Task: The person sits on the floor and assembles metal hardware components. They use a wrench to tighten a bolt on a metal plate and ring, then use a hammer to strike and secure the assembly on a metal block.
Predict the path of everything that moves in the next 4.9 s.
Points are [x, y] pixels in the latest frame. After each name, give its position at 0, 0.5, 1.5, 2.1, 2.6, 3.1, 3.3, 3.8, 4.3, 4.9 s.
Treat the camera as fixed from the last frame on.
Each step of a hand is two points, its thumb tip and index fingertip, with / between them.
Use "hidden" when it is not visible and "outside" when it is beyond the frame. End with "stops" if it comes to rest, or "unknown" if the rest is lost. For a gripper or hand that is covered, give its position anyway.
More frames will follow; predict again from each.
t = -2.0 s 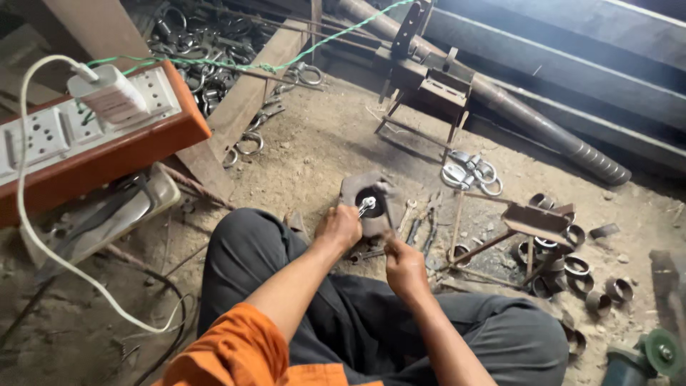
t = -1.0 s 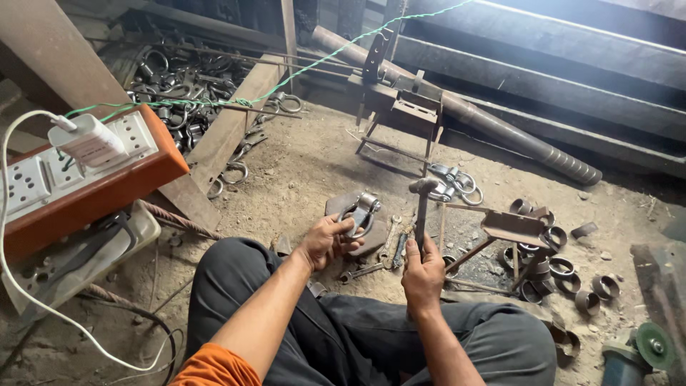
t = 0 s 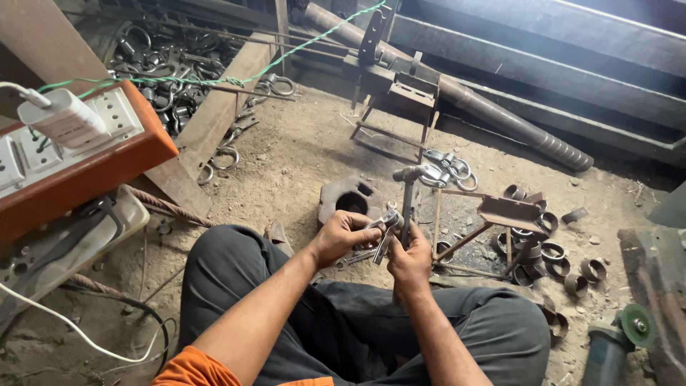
metal hammer: [407, 212] [398, 219] [378, 219] [388, 208] [422, 231] [391, 251] [419, 248] [420, 252] [434, 247] [437, 248]
silver shackle ring: [378, 225] [379, 220] [354, 205] [336, 197] [330, 189] [336, 191] [337, 193] [384, 222] [391, 220] [377, 220]
folded metal plate: [385, 240] [388, 228] [366, 241] [348, 245] [333, 241] [342, 242] [343, 243] [396, 262] [405, 257] [402, 254]
left hand: [377, 232]/[382, 233] [374, 232]/[381, 228] [339, 192]/[350, 203] [330, 187]/[334, 191] [318, 178]/[324, 182] [325, 183]/[335, 188] [329, 186]/[340, 192] [380, 236]/[384, 223] [383, 251]/[390, 223] [376, 245]/[379, 231]
right hand: [389, 234]/[393, 218] [377, 236]/[382, 227] [367, 251]/[369, 220] [393, 234]/[383, 220] [409, 280]/[399, 261] [397, 285]/[388, 268] [391, 282]/[395, 272] [387, 275]/[395, 262] [409, 267]/[414, 257] [406, 268]/[414, 262]

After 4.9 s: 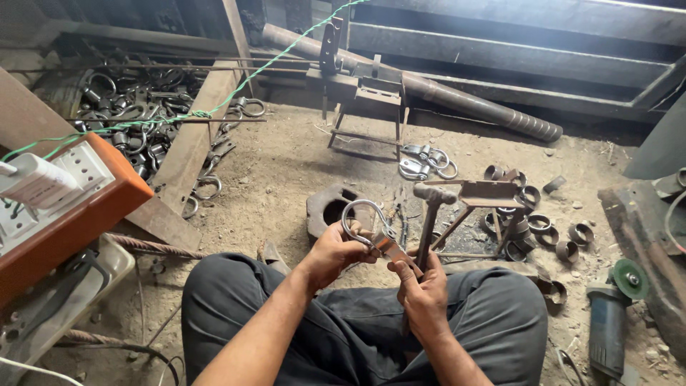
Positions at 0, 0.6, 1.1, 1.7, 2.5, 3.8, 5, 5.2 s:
metal hammer: [426, 238] [423, 252] [436, 253] [434, 247] [437, 249] [416, 238] [439, 236] [438, 239]
silver shackle ring: [363, 222] [362, 224] [359, 229] [361, 229] [363, 222] [383, 249] [398, 227] [401, 226]
folded metal plate: [393, 251] [392, 250] [394, 246] [389, 250] [394, 248] [386, 275] [398, 265] [398, 265]
left hand: [367, 247]/[367, 232] [365, 246]/[356, 232] [369, 234]/[368, 236] [365, 235]/[366, 234] [374, 252]/[363, 234] [376, 276]/[397, 249] [380, 247]/[384, 240] [385, 253]/[386, 248]
right hand: [400, 263]/[407, 256] [403, 260]/[407, 261] [409, 256]/[420, 259] [406, 256]/[415, 259] [408, 257]/[421, 256] [389, 268]/[397, 255] [401, 257]/[416, 245] [403, 256]/[417, 245]

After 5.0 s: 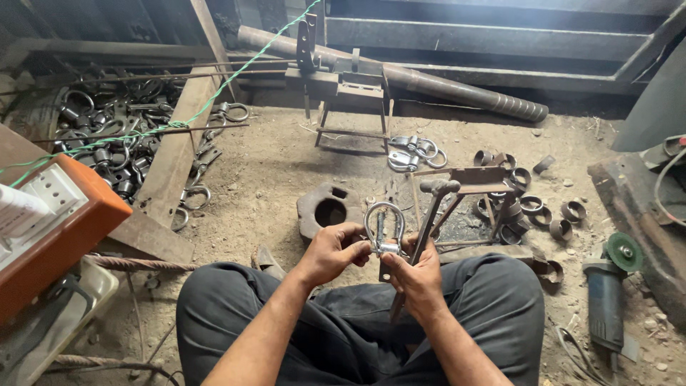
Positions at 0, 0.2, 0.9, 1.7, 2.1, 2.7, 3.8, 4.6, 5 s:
metal hammer: [426, 231] [426, 233] [426, 232] [440, 230] [415, 235] [397, 246] [406, 232] [431, 237] [424, 241]
silver shackle ring: [385, 224] [387, 223] [386, 228] [401, 226] [379, 237] [338, 217] [368, 248] [380, 246] [358, 231]
folded metal plate: [387, 263] [387, 262] [387, 263] [398, 255] [385, 267] [377, 280] [364, 279] stops
silver bolt: [377, 248] [377, 247] [380, 246] [352, 244] [350, 252] [357, 269] hidden hidden hidden
left hand: [368, 246]/[372, 239] [373, 251]/[374, 246] [375, 248]/[373, 252] [346, 234]/[347, 237] [362, 254]/[368, 233] [328, 208]/[337, 221] [361, 231]/[375, 240] [383, 253]/[385, 246] [357, 229]/[364, 235]
right hand: [389, 254]/[404, 241] [392, 253]/[406, 241] [396, 246]/[408, 239] [405, 243]/[419, 239] [398, 247]/[389, 247] [381, 257]/[381, 257] [377, 253]/[392, 240] [403, 244]/[416, 234] [405, 246]/[409, 243]

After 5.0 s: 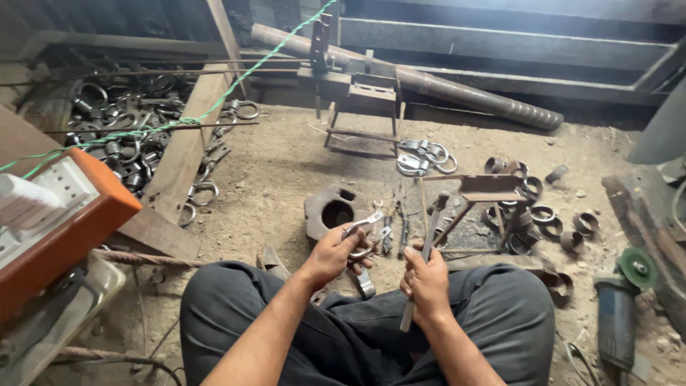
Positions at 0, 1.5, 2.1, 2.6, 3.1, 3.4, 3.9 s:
metal hammer: [428, 244] [403, 250] [396, 249] [378, 248] [376, 248] [350, 219] [324, 201]
silver shackle ring: [361, 233] [304, 206] [303, 209] [302, 200] [299, 200] [304, 200] [298, 193]
left hand: [360, 231]/[367, 236] [306, 222]/[299, 216] [302, 227]/[285, 205] [310, 213]/[303, 213] [288, 210]/[291, 211] stops
right hand: [408, 249]/[413, 246] [393, 260]/[393, 260] [387, 260]/[387, 262] [375, 267]/[371, 265] [371, 264]/[368, 264] [357, 238]/[349, 241] [331, 211]/[335, 222]

